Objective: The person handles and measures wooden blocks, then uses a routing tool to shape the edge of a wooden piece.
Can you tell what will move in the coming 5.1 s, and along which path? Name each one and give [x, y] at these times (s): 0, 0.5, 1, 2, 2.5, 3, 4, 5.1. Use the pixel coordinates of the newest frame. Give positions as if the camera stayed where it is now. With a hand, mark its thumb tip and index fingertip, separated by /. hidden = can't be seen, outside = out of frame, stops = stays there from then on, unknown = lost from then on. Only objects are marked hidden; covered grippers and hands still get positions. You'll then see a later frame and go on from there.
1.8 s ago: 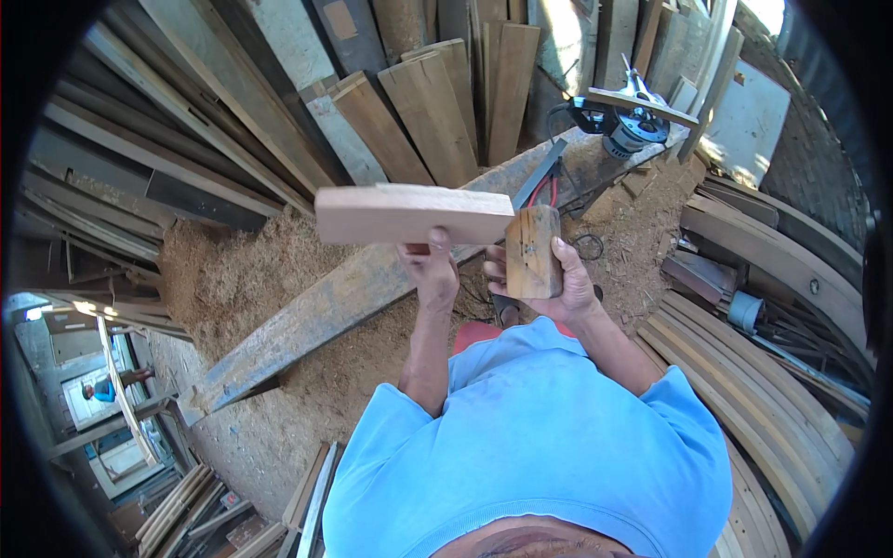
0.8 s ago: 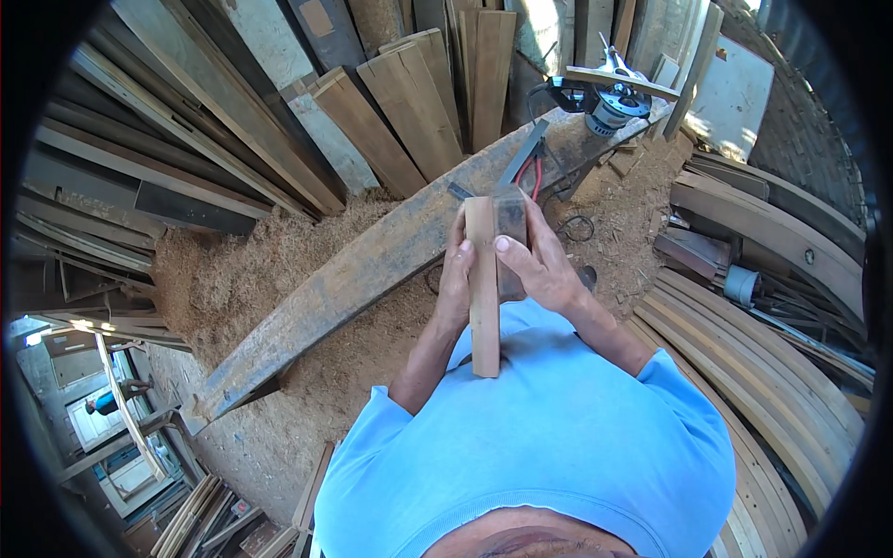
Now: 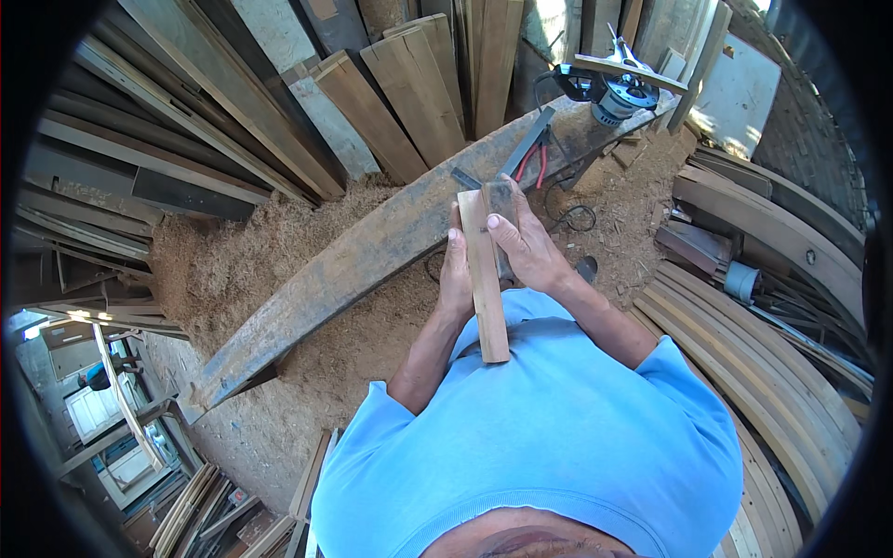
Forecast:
long pale wooden board: [484, 276] [490, 278] [483, 274] [461, 274] [446, 240] [412, 239] [402, 236] [402, 236]
small brown wooden gauge block: [501, 215] [510, 218] [507, 212] [523, 207] [517, 215] [534, 230] [454, 242] [453, 191]
red-handled pliers: [534, 159] [534, 159] [534, 159] [534, 159] [534, 159] [534, 159] [528, 160] [553, 209]
left hand: [455, 229]/[468, 205] [463, 229]/[467, 203] [451, 229]/[457, 197] [432, 237]/[446, 220] [438, 210]/[412, 192] [426, 226]/[398, 197] [447, 232]/[441, 225] [444, 189]/[437, 174]
right hand: [491, 220]/[511, 177] [499, 222]/[517, 179] [494, 217]/[513, 168] [534, 193]/[513, 191] [526, 199]/[508, 197] [543, 216]/[529, 216] [532, 173]/[544, 158] [568, 255]/[543, 237]

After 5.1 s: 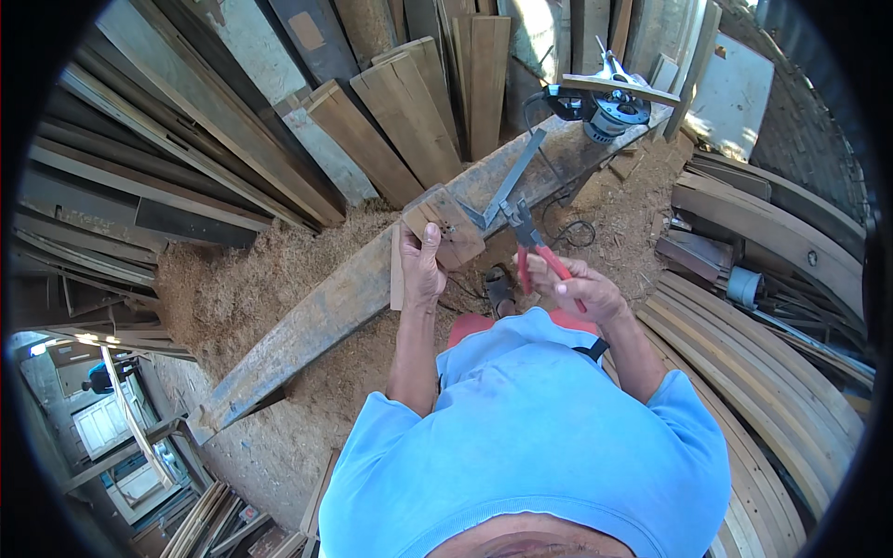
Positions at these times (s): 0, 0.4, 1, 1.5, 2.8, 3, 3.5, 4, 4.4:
long pale wooden board: [398, 268] [398, 268] [398, 268] [398, 268] [398, 268] [407, 261] [441, 252] [447, 237] [465, 266]
small brown wooden gauge block: [444, 227] [435, 218] [429, 222] [439, 221] [479, 264] [491, 250] [471, 259] [473, 250] [482, 264]
red-handled pliers: [537, 251] [499, 297] [480, 297] [490, 286] [523, 185] stops
left hand: [434, 226]/[428, 210] [435, 227]/[418, 208] [429, 232]/[413, 214] [448, 234]/[429, 212] [461, 255]/[439, 248] [428, 266]/[388, 264] [423, 254]/[462, 249] [430, 242]/[465, 233] [451, 257]/[480, 254]
right hand: [558, 289]/[533, 271] [536, 334]/[496, 313] [521, 325]/[497, 313] [522, 322]/[514, 313] [486, 247]/[467, 252] [488, 239]/[479, 232] [472, 255]/[473, 226] [467, 252]/[477, 221] [476, 267]/[481, 248]

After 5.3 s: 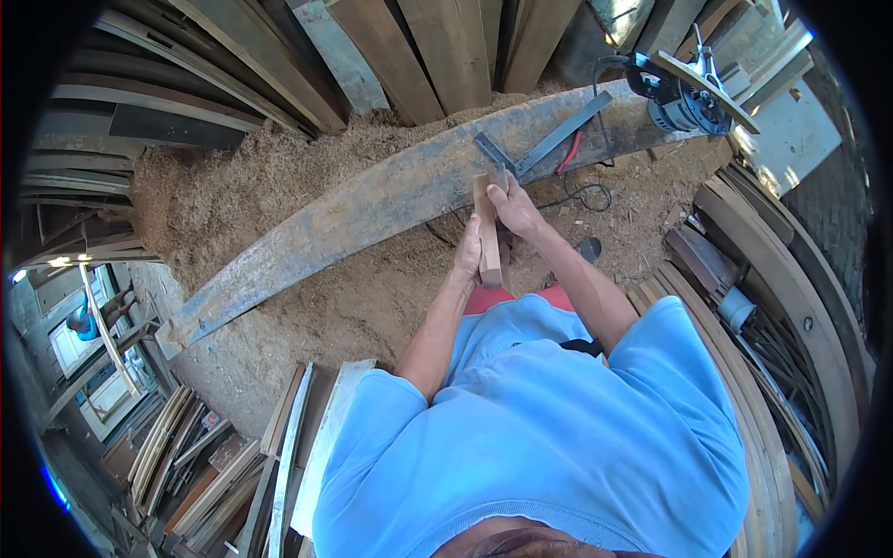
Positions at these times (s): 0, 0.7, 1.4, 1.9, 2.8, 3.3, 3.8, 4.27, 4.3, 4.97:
long pale wooden board: [487, 230] [484, 223] [477, 219] [417, 174] [462, 216] [453, 215] [451, 218] [448, 222] [451, 223] [461, 196]
small brown wooden gauge block: [498, 186] [546, 168] [541, 153] [520, 191] [488, 221] [476, 197] [469, 184] [469, 179] [467, 164] [492, 244]
left hand: [475, 215]/[500, 222] [472, 217]/[477, 194] [453, 212]/[453, 187] [439, 182]/[419, 158] [451, 220]/[461, 206] [450, 221]/[470, 214] [451, 225]/[466, 220] [448, 230]/[466, 229] [447, 232]/[466, 231] [452, 210]/[466, 189]
right hand: [492, 188]/[502, 172] [545, 167]/[548, 141] [542, 155]/[533, 141] [538, 184]/[501, 177] [483, 222]/[485, 195] [469, 200]/[483, 174] [460, 185]/[479, 163] [457, 180]/[477, 159] [455, 171]/[476, 153] [486, 258]/[504, 205]

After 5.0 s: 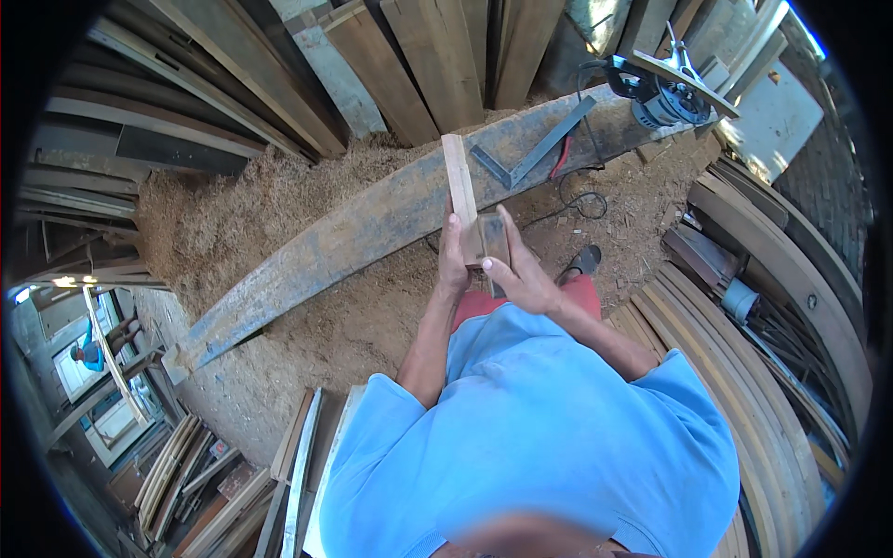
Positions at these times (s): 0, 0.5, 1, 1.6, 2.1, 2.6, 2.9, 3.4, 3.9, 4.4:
long pale wooden board: [462, 199] [464, 181] [460, 185] [387, 163] [566, 217] [502, 165] [481, 137] [518, 165] [495, 161] [441, 155]
small brown wooden gauge block: [494, 246] [504, 231] [491, 213] [554, 229] [634, 204] [554, 171] [526, 170] [574, 111] [570, 103] [487, 171]
left hand: [454, 217]/[466, 199] [456, 199]/[460, 174] [446, 199]/[464, 183] [390, 210]/[374, 153] [568, 233]/[536, 178] [502, 152]/[495, 103] [475, 109]/[468, 82] [524, 141]/[530, 104] [498, 148]/[512, 103] [438, 134]/[446, 102]
right hand: [489, 257]/[503, 208] [498, 240]/[512, 189] [485, 225]/[499, 177] [579, 225]/[534, 203] [660, 203]/[597, 174] [534, 218]/[529, 149] [509, 180]/[532, 123] [558, 111]/[589, 90] [566, 85]/[572, 77] [469, 183]/[506, 159]

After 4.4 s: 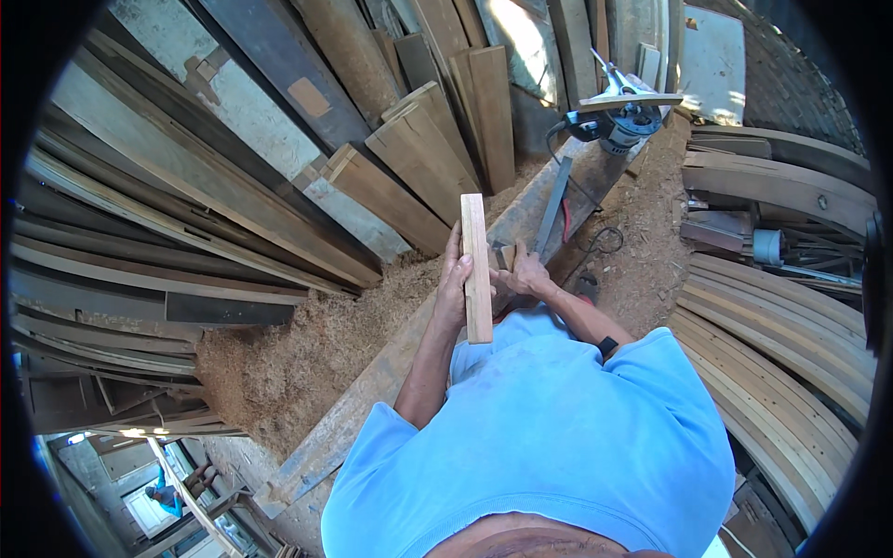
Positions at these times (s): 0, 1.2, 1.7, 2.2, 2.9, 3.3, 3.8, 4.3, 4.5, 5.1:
long pale wooden board: [476, 268] [450, 252] [460, 268] stops
metal try square: [551, 212] [514, 151] [529, 239] [529, 247] [533, 248] [534, 250] [539, 253] stops
left hand: [469, 255]/[463, 222] [443, 236]/[447, 212] [452, 238]/[459, 230] [455, 244]/[456, 233] stops
right hand: [502, 274]/[523, 241] [550, 197]/[548, 203] [555, 260]/[571, 268] [554, 264]/[566, 273] [552, 264]/[569, 274] stops

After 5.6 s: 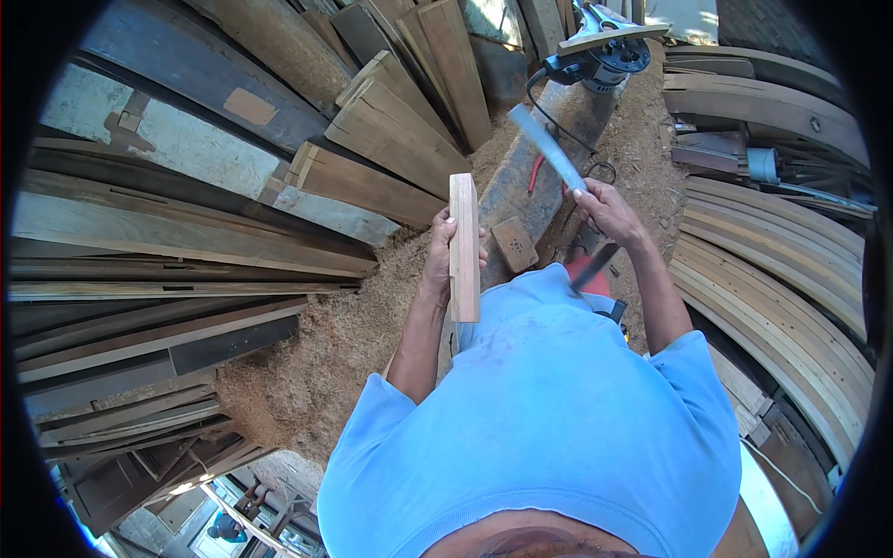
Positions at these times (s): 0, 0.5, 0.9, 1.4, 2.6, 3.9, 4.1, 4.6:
long pale wooden board: [463, 247] [462, 236] [451, 231] [460, 227] [462, 207] [471, 206] [467, 205] [525, 241]
metal try square: [565, 170] [574, 160] [564, 192] [560, 191] [573, 190] stops
left hand: [452, 219]/[457, 208] [445, 207]/[445, 196] [430, 202]/[442, 199] [445, 202]/[439, 177] [408, 196]/[419, 175] [433, 202]/[426, 175] [424, 209]/[418, 180] [446, 259]/[489, 236]
right hand: [575, 194]/[575, 204] [561, 164]/[553, 165] [559, 185]/[555, 190] [560, 191]/[558, 199] [551, 230]/[522, 223] [556, 234]/[510, 240] [555, 230]/[516, 229] [579, 189]/[555, 172]

